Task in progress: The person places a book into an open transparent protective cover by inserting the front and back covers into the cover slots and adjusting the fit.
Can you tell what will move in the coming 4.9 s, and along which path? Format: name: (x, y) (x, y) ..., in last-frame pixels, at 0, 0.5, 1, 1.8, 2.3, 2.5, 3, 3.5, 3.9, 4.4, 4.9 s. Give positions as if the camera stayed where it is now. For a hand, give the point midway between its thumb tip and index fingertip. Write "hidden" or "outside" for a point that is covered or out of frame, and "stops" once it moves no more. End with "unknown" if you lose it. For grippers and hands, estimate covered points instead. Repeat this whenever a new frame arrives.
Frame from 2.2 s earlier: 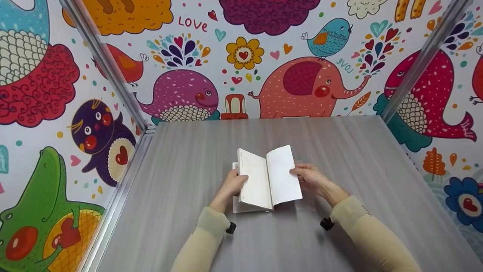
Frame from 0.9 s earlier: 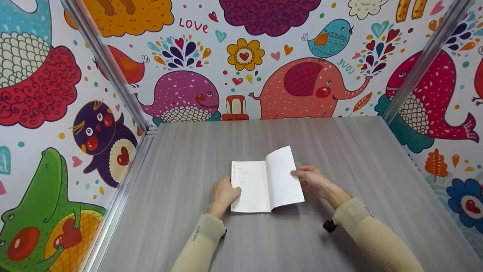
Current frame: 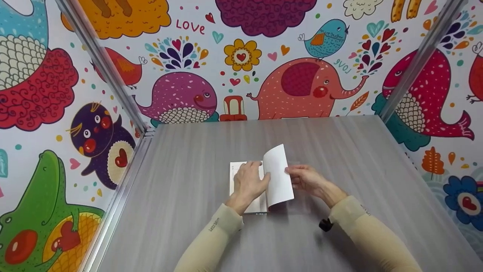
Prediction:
pink paperback book: (264, 182) (260, 182) (259, 183) (255, 183) (255, 184) (255, 185) (256, 185) stops
transparent plastic book cover: (272, 192) (272, 192) (272, 192) (280, 189) (279, 188) (280, 188) (280, 188) (281, 188) (280, 188) (281, 186) (284, 185)
left hand: (265, 172) (285, 173) (285, 175) (280, 183) (278, 186) (279, 187) (278, 191) (282, 192) (282, 192) (283, 191) (284, 202)
right hand: (282, 175) (280, 173) (279, 175) (286, 185) (286, 187) (287, 187) (293, 188) (291, 189) (289, 190) (288, 189) (290, 198)

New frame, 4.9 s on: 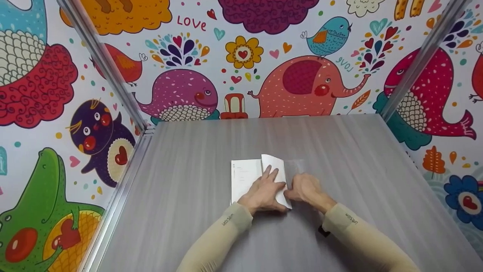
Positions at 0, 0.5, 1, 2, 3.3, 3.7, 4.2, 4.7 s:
left hand: (285, 200) (285, 201) (290, 200) (291, 185) (291, 195) (291, 195) (300, 195) (290, 181)
right hand: (291, 196) (294, 200) (295, 200) (300, 185) stops

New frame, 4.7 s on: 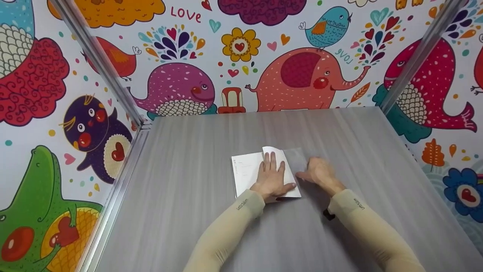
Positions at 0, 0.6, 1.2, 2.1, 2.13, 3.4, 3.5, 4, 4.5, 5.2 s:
pink paperback book: (264, 175) (267, 175) (270, 176) (268, 175) (268, 175) (263, 173) (262, 173) (258, 173) (251, 175) (251, 175)
transparent plastic book cover: (290, 171) (288, 171) (278, 174) (273, 175) (273, 175) (269, 173) (268, 173) (265, 172) (258, 174) (252, 175)
left hand: (288, 176) (297, 177) (298, 177) (291, 176) (290, 176) (282, 166) (282, 164) (278, 158) (265, 158) (244, 169)
right hand: (302, 179) (303, 176) (302, 173) (303, 170) (303, 170) (291, 159) (289, 158) (278, 156) (276, 160) (279, 163)

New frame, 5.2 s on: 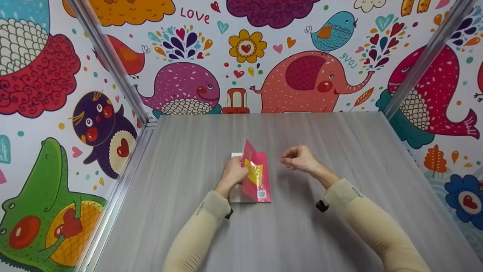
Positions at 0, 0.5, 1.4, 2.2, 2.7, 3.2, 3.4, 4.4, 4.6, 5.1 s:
pink paperback book: (253, 175) (251, 175) (251, 178) (250, 177) (250, 177) (247, 173) (245, 171) (241, 158) (244, 156) (249, 149)
transparent plastic book cover: (254, 175) (251, 175) (251, 178) (250, 177) (250, 177) (247, 173) (245, 171) (241, 158) (244, 156) (249, 149)
left hand: (247, 168) (239, 172) (244, 167) (259, 177) (262, 177) (261, 179) (261, 178) (250, 167) (250, 164) (252, 158)

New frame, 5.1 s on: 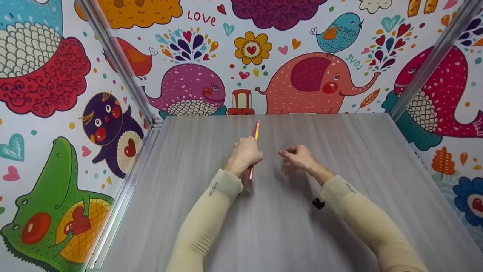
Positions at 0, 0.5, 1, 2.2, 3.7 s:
pink paperback book: (254, 150) (261, 153) (271, 152) (273, 150) (269, 164)
transparent plastic book cover: (254, 150) (261, 153) (271, 152) (273, 150) (269, 164)
left hand: (257, 159) (262, 152) (268, 147) (259, 152) (255, 169)

